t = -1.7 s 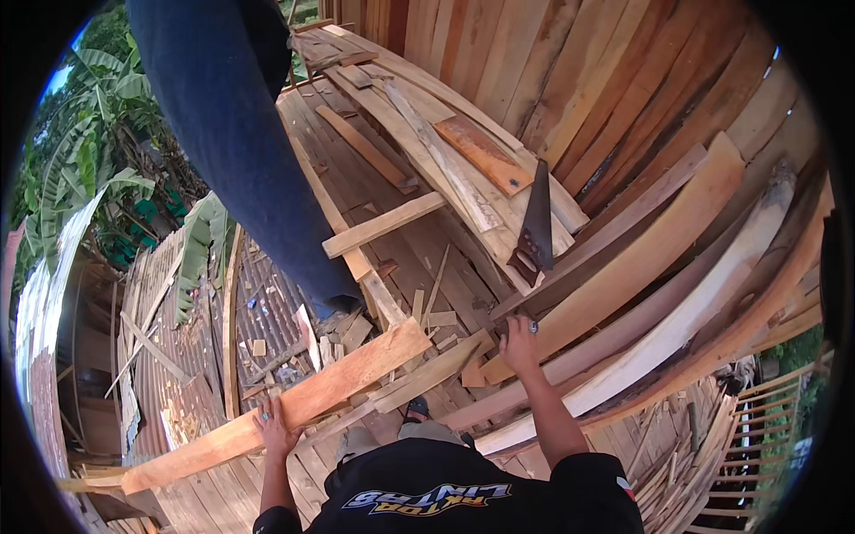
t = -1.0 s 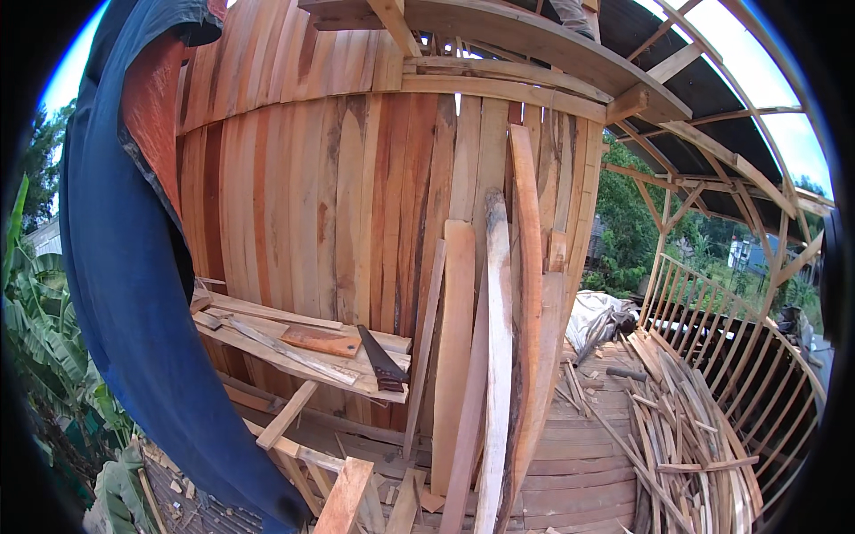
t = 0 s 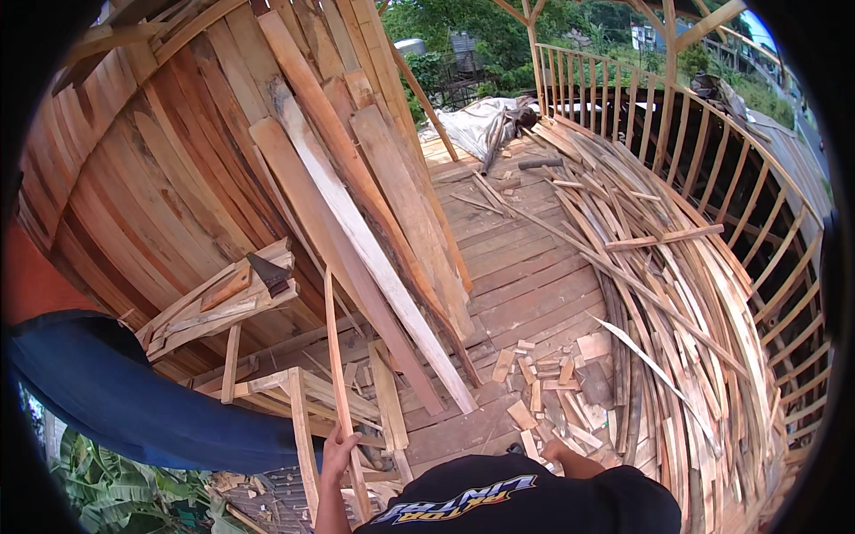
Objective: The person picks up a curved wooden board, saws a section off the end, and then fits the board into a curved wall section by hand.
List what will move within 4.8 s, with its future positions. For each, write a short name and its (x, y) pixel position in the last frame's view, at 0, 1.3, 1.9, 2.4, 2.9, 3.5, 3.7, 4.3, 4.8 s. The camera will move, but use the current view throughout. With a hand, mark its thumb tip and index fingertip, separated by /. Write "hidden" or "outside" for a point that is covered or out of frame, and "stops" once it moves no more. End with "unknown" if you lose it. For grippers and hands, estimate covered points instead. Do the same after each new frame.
long reddish wooden board: (341, 400) (393, 227) (459, 150) (503, 76) (484, 88) (479, 132) (498, 143) (486, 119) (427, 82)
left hand: (358, 437)/(344, 424) (376, 258)/(413, 249) (453, 163)/(471, 166) (506, 71)/(506, 72) (478, 78)/(475, 81) (452, 121)/(459, 134) (452, 147)/(463, 160) (448, 152)/(447, 166) (415, 116)/(409, 118)
right hand: (541, 457)/(545, 454) (544, 373)/(547, 376) (555, 340)/(557, 343) (565, 232)/(567, 227) (567, 224)/(568, 229) (557, 143)/(557, 143) (548, 129)/(547, 128) (484, 104)/(486, 104) (425, 111)/(425, 113)

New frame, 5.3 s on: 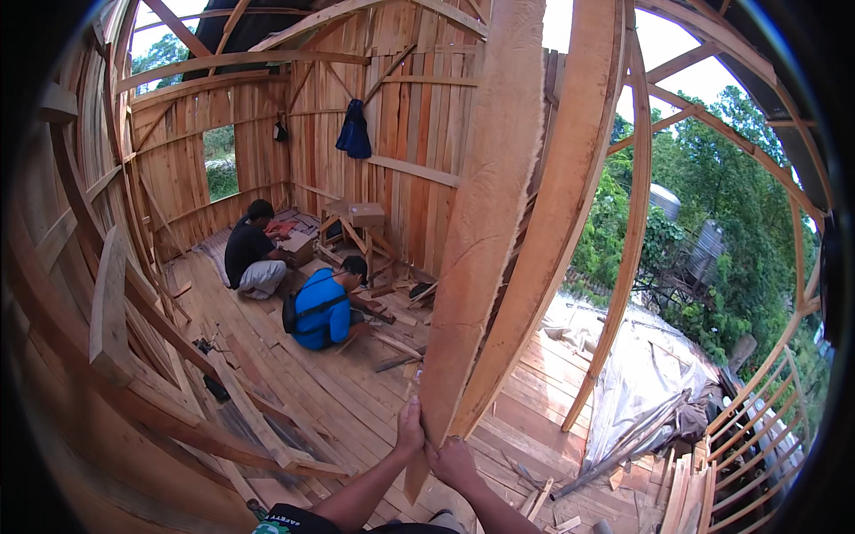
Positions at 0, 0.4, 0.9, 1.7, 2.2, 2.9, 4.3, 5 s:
long reddish wooden board: (468, 294) (321, 255) (259, 300) (321, 312) (353, 281) (382, 270) (520, 272) (538, 290)
left hand: (414, 398)/(431, 406) (361, 357)/(370, 366) (341, 338)/(362, 353) (352, 309)/(369, 327) (373, 271)/(379, 288) (407, 262)/(409, 276) (511, 265)/(513, 272) (529, 276)/(527, 289)
right hand: (427, 445)/(440, 447) (458, 398)/(465, 378) (544, 336)/(547, 331) (559, 328)/(561, 322) (577, 333)/(587, 338) (574, 328)/(588, 336) (546, 301)/(569, 315) (545, 305)/(572, 322)

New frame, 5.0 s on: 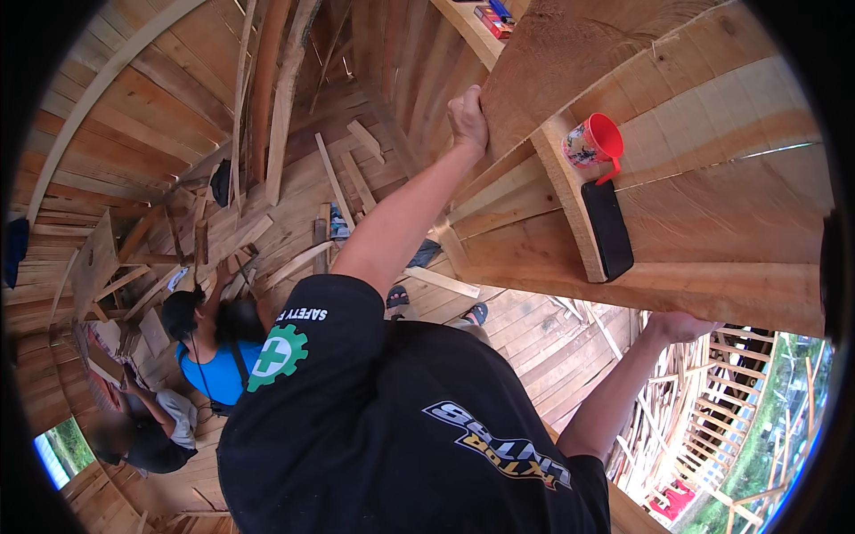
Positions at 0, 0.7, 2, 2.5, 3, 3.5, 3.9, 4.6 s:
long reddish wooden board: (514, 107) (514, 103) (504, 91) (512, 93) (547, 109) (544, 111) (529, 117) (500, 107)
left hand: (471, 85)/(476, 107) (481, 77)/(489, 92) (488, 74)/(500, 81) (487, 81)/(498, 85) (499, 87)/(499, 93) (521, 156)/(501, 111) (520, 155)/(499, 107) (509, 137)/(490, 94)
right hand: (722, 321)/(729, 296) (720, 321)/(728, 295) (654, 309)/(669, 298) (473, 325)/(479, 316) (510, 155)/(511, 163) (513, 151)/(512, 160) (489, 210)/(501, 201) (446, 366)/(439, 369)

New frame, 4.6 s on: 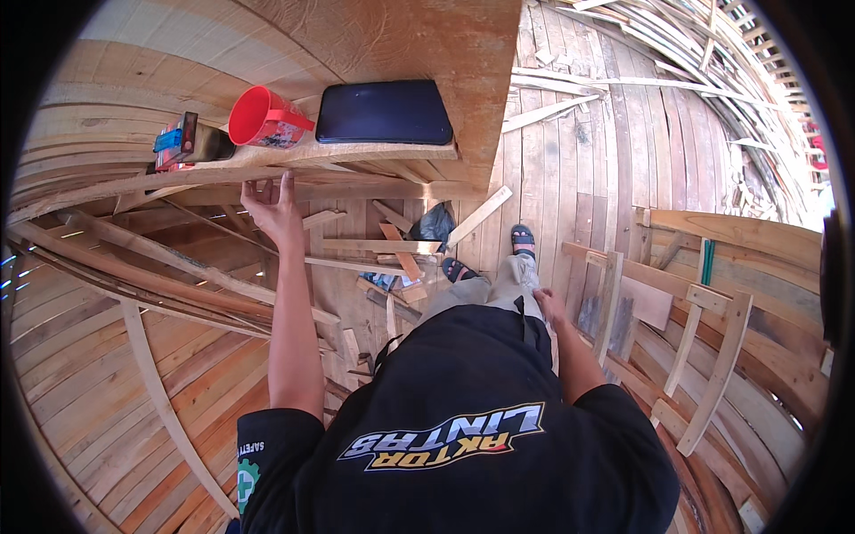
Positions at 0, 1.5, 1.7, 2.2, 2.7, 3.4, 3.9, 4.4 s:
long reddish wooden board: (261, 174) (243, 175) (241, 176) (247, 177) (243, 177) (249, 167) (258, 162) (269, 147)
left hand: (289, 173)/(250, 177) (288, 174)/(244, 181) (288, 174)/(245, 182) (292, 173)/(247, 183) (292, 173)/(246, 183) (300, 167)/(255, 178) (304, 168)/(257, 182) (310, 159)/(262, 173)
right hand: (536, 289)/(537, 294) (520, 276)/(527, 275) (519, 275)/(525, 275) (525, 285)/(531, 286) (517, 282)/(524, 285) (527, 279)/(534, 283) (538, 279)/(538, 282) (540, 276)/(544, 283)

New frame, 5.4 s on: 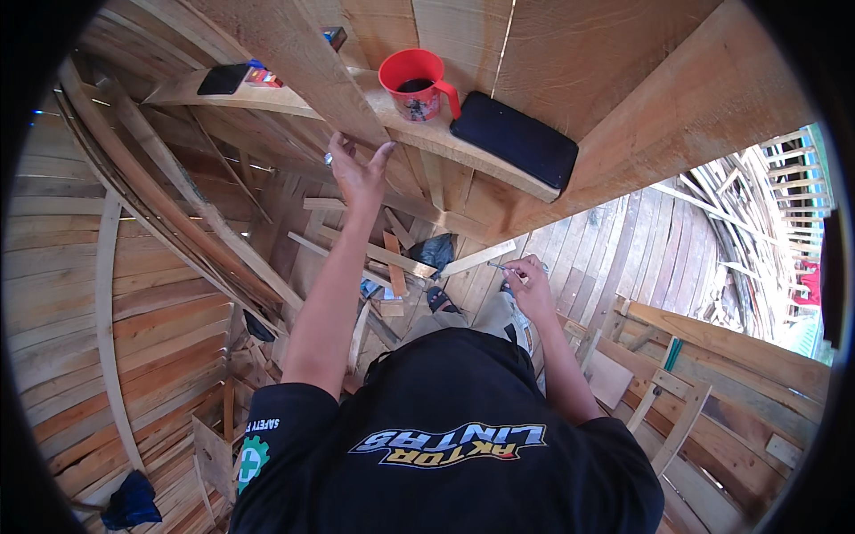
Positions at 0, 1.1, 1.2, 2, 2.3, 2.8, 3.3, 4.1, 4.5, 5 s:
long reddish wooden board: (358, 123) (367, 123) (365, 123) (375, 104) (376, 105) (391, 111) (390, 107) (383, 104) (382, 104) (375, 111)
small metal nail: (501, 267) (415, 150) (412, 149) hidden hidden hidden hidden hidden (435, 145) hidden
left hand: (393, 144)/(340, 133) (396, 147)/(344, 134) (395, 147)/(343, 134) (401, 145)/(345, 133) (402, 144)/(348, 133) (415, 141)/(358, 129) (411, 145)/(356, 132) (405, 144)/(350, 131) (404, 145)/(350, 133) (406, 143)/(341, 130)
right hand: (507, 272)/(507, 268) (400, 124)/(407, 114) (399, 124)/(407, 113) (404, 108)/(403, 101) (403, 106)/(401, 99) (416, 118)/(413, 111) (411, 120)/(405, 113) (418, 117)/(412, 109) (446, 148)/(436, 147) (539, 318)/(537, 323)

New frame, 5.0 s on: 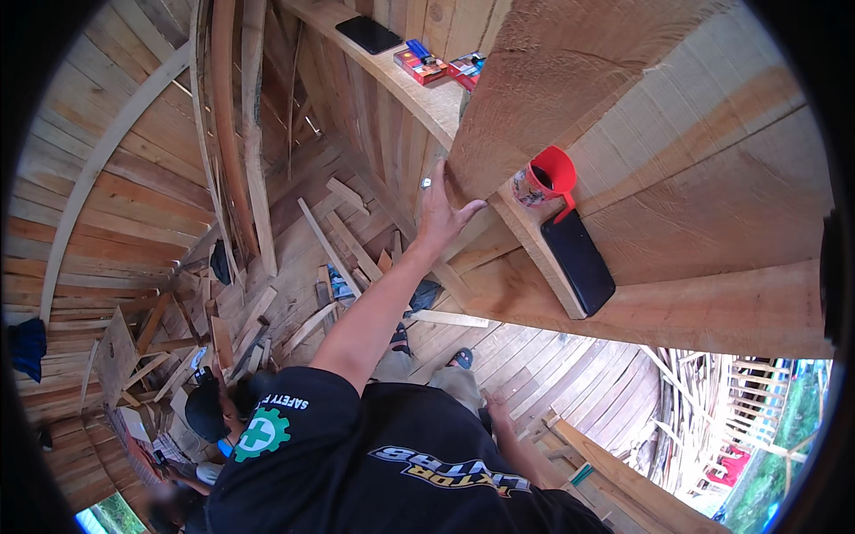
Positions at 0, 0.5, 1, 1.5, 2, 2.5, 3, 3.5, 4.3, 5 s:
long reddish wooden board: (478, 163) (383, 166) (289, 295) (525, 495) (678, 440) (721, 356) (739, 324) (748, 363) (727, 437) (660, 514)
left hand: (484, 205)/(440, 158) (431, 227)/(398, 175) (287, 381)/(336, 236) outside/(562, 488) (628, 488)/(672, 430) (705, 384)/(711, 355) (742, 320)/(738, 327) (756, 359)/(745, 367) (735, 422)/(719, 431) (685, 488)/(675, 485)
right hand: (486, 396)/(482, 400) (472, 414)/(470, 416) (478, 434)/(476, 428) (460, 433)/(458, 429) (472, 443)/(472, 439) (488, 432)/(486, 427) (536, 404)/(534, 398) (586, 416)/(582, 410) (629, 432)/(623, 430) (650, 496)/(644, 492)

